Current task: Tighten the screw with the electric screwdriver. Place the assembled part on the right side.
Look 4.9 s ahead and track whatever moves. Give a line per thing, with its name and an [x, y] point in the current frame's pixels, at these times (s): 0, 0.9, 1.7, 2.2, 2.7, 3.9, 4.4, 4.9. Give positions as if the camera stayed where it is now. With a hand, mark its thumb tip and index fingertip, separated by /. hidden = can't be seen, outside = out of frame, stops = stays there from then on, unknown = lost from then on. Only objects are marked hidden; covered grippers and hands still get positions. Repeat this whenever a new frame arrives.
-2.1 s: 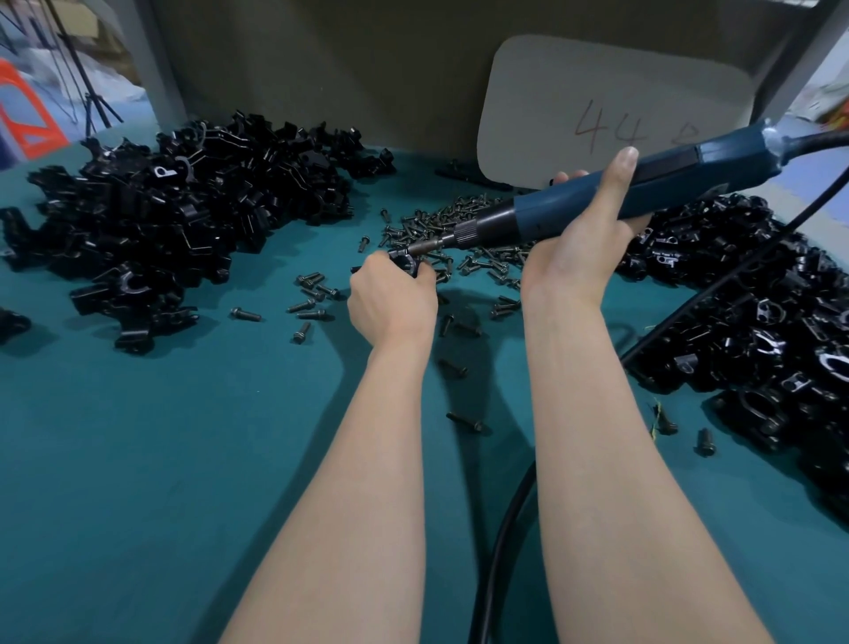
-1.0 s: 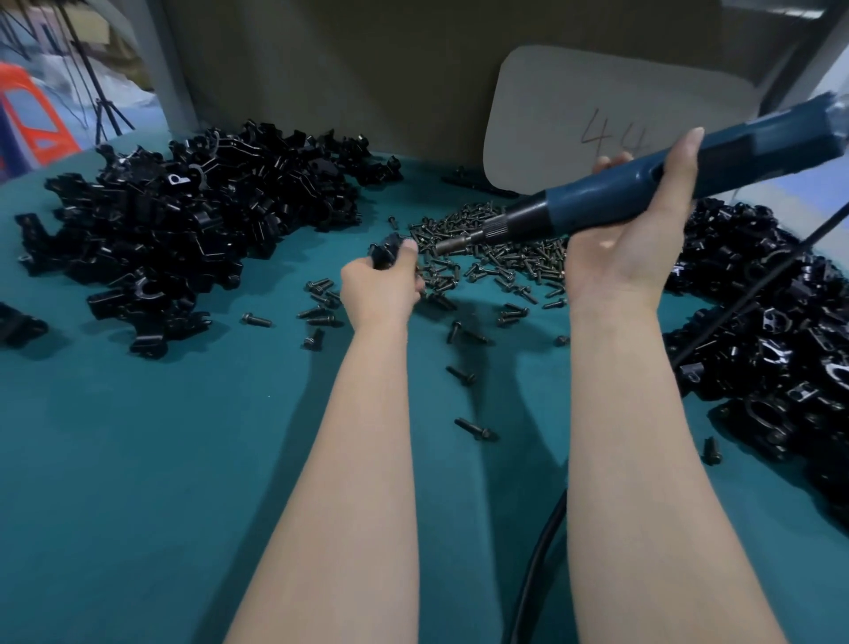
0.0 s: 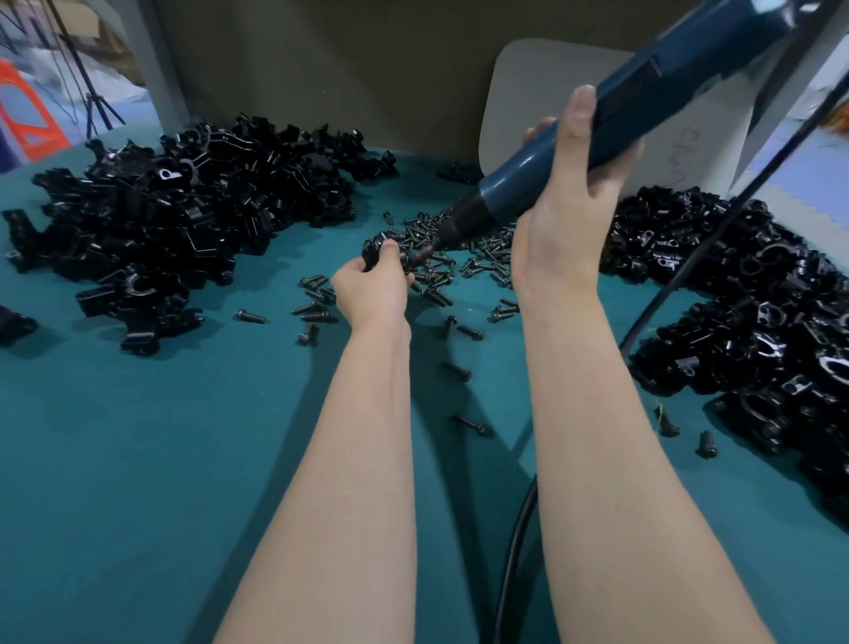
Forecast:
blue electric screwdriver: [604, 122] [588, 118] [569, 97] [609, 122] [647, 147] [547, 318] stops
black plastic clamp assembly: [381, 252] [381, 256] [383, 257] [438, 306] [433, 313] [608, 260] [785, 350] [761, 316]
left hand: [394, 241]/[374, 261] [390, 243]/[383, 263] [392, 250]/[394, 263] [443, 266]/[436, 304] [440, 269]/[424, 306] [606, 225]/[581, 177] [768, 311]/[766, 321] [732, 270]/[747, 286]
right hand: [560, 112]/[587, 104] [526, 111]/[569, 96] [509, 99]/[536, 83] unknown

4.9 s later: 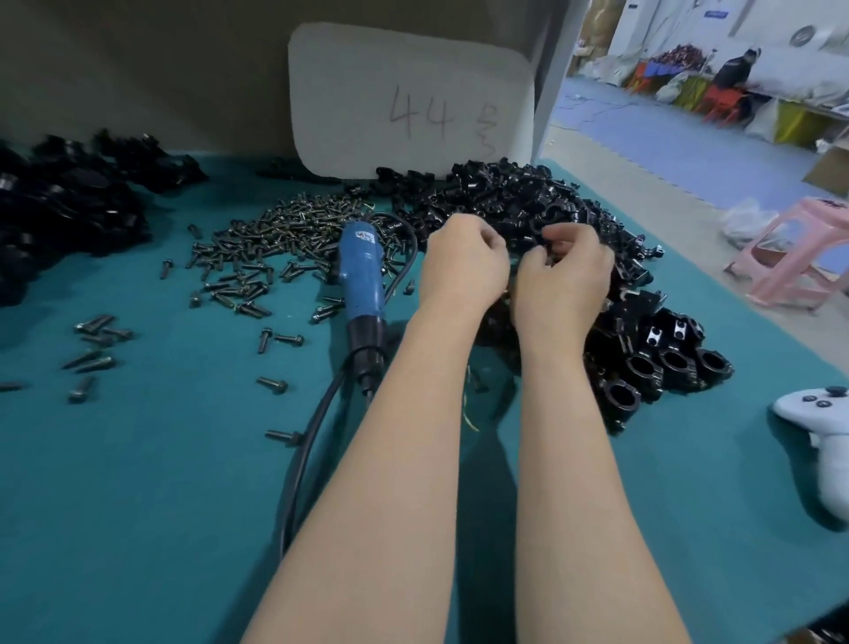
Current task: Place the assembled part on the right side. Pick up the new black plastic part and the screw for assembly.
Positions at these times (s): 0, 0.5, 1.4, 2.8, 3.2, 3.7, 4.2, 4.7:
black plastic clamp body: hidden hidden [142, 197] [295, 218] [243, 245] [244, 246] [237, 228] [257, 228]
small black plastic clamp piece: hidden hidden hidden [367, 215] [268, 231] [278, 232] [249, 210] [262, 217]
left hand: [492, 236]/[506, 248] [28, 245]/[48, 237] [97, 200]/[128, 213] [300, 203]/[301, 208] [230, 238]/[227, 216] [239, 249]/[239, 232] [256, 219]/[237, 217] [265, 239]/[245, 212]
right hand: [547, 247]/[547, 226] [129, 247]/[107, 238] [162, 161]/[149, 192] [362, 205]/[369, 186] [272, 208]/[268, 198] [297, 219]/[283, 218] [281, 230]/[262, 231] [250, 230]/[259, 210]

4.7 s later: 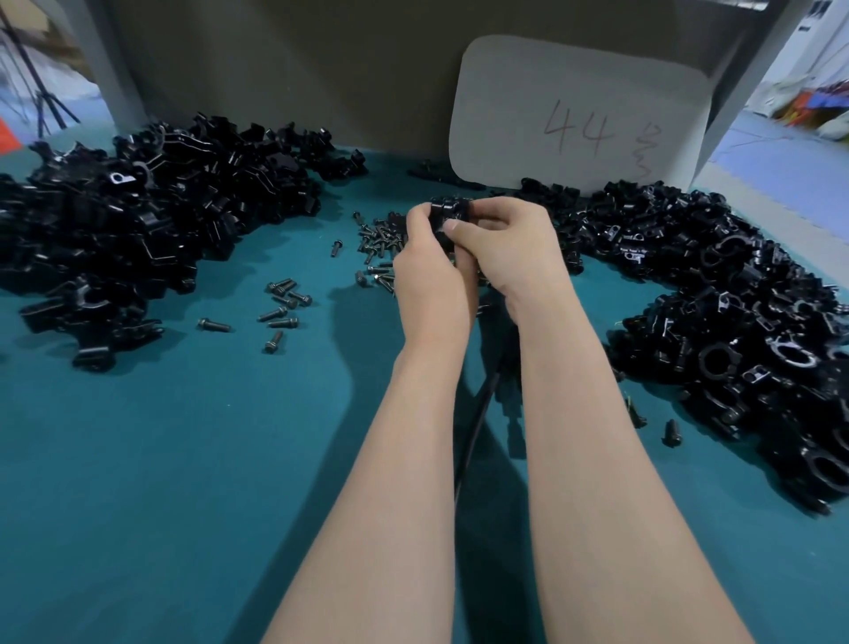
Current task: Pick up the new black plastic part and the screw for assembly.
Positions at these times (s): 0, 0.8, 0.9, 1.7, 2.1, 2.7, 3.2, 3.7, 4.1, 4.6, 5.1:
black plastic clamp body: [447, 222] [358, 225] [361, 229] [411, 239] [427, 246] [434, 245] [439, 244] [432, 245] [418, 243] [408, 245] [408, 246]
small black plastic clamp piece: [455, 212] [350, 213] [352, 216] [413, 231] hidden hidden hidden hidden [415, 243] hidden hidden
left hand: [453, 234]/[437, 206] [376, 216]/[366, 224] [376, 221]/[370, 228] [427, 229]/[406, 225] [443, 228]/[419, 234] [449, 227]/[427, 233] [458, 222]/[443, 258] [448, 227]/[428, 258] [435, 235]/[436, 255] [409, 227]/[416, 242] [410, 226]/[420, 241]
right hand: [442, 223]/[455, 205] [426, 257]/[414, 251] [402, 284]/[396, 274] [454, 203]/[454, 209] [447, 210]/[450, 217] [454, 209]/[458, 220] [457, 209]/[462, 218] [450, 222]/[452, 235] [464, 208]/[465, 235] [483, 323]/[468, 314] [468, 270]/[464, 265]

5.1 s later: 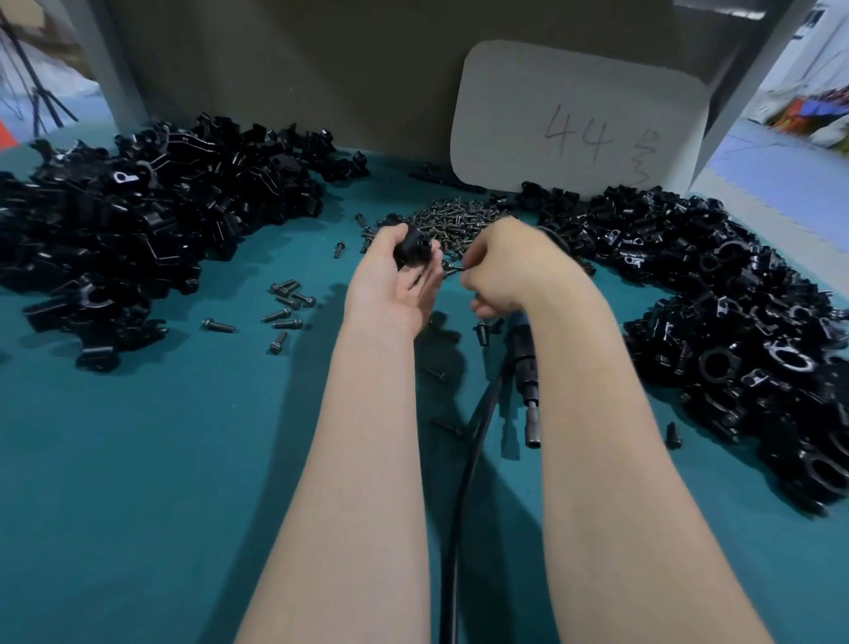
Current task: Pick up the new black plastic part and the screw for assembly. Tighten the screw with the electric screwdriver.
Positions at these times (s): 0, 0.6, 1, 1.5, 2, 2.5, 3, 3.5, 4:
black plastic clamp body: [413, 248] [406, 246] [410, 253] [419, 255] [416, 242] [403, 231] [405, 226] [405, 234] [413, 234]
metal screw: hidden hidden [455, 254] [440, 259] [440, 244] [434, 236] [436, 234] [440, 241] [441, 244]
left hand: [415, 228]/[425, 244] [409, 226]/[413, 240] [413, 233]/[419, 248] [420, 237]/[431, 249] [419, 228]/[415, 238] [428, 228]/[413, 224] [428, 222]/[432, 225] [425, 223]/[425, 227] [429, 225]/[433, 232]
right hand: [473, 273]/[468, 268] [458, 322]/[450, 318] [465, 251]/[448, 240] [450, 252]/[443, 245] [458, 241]/[441, 241] [439, 223]/[437, 233] [442, 224]/[446, 232] [447, 243]/[444, 242] [456, 214]/[466, 237]

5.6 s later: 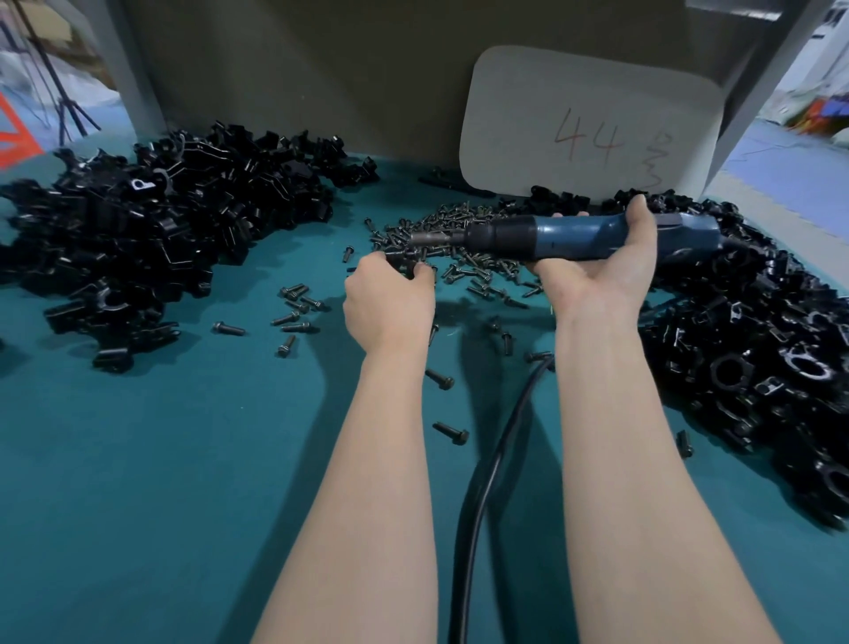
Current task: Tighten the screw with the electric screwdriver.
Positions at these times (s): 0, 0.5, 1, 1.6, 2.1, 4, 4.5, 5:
blue electric screwdriver: hidden hidden [605, 242] [601, 221] [595, 220] [609, 207] stops
black plastic clamp body: [399, 263] [405, 269] [409, 268] [406, 271] [404, 272] [384, 247] [394, 249] [388, 246]
left hand: [415, 259]/[403, 274] [419, 269]/[404, 287] [420, 270]/[402, 284] [419, 271]/[400, 285] [419, 270]/[400, 286] [404, 254]/[397, 266] [411, 236]/[408, 243] [405, 237]/[405, 242]

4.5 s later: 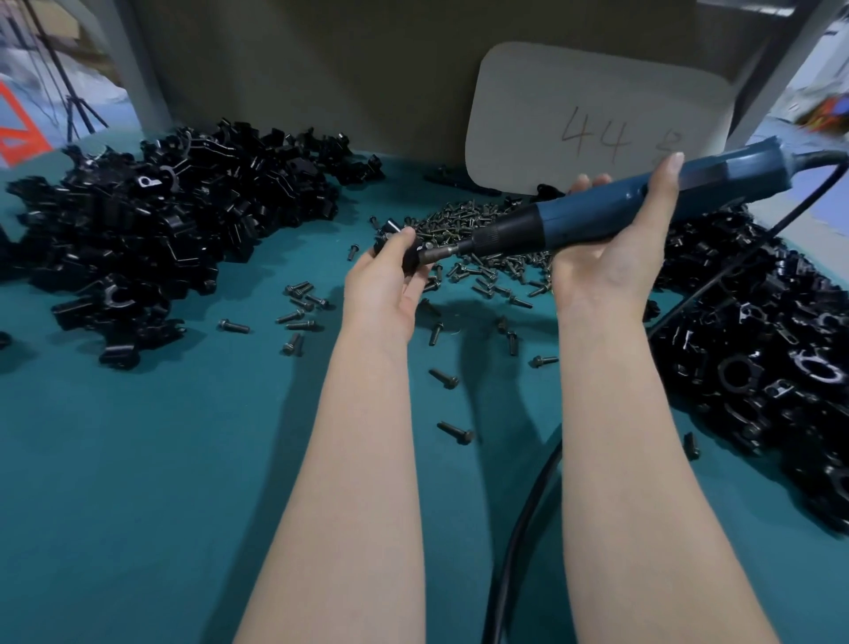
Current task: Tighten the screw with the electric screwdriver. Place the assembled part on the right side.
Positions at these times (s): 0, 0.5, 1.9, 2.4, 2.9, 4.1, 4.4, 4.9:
blue electric screwdriver: [617, 207] [617, 206] [615, 143] [613, 122] [587, 220] [530, 309] stops
black plastic clamp body: [399, 248] [393, 245] [389, 254] [429, 286] [478, 511] [482, 499] [497, 341] [667, 317]
small black plastic clamp piece: [391, 234] [390, 234] [384, 243] [441, 391] [495, 530] [487, 528] [482, 348] hidden
left hand: [416, 235]/[413, 242] [410, 236]/[410, 240] [401, 244]/[401, 255] [416, 258]/[421, 282] [412, 265]/[413, 288] [464, 251]/[469, 284] [482, 246]/[487, 274] [677, 300]/[660, 323]
right hand: [657, 164]/[630, 175] [640, 177]/[642, 178] [578, 128]/[610, 120] [581, 81]/[579, 79] [579, 168]/[583, 187] [433, 480]/[462, 457] [510, 299]/[532, 325] [703, 241]/[706, 270]

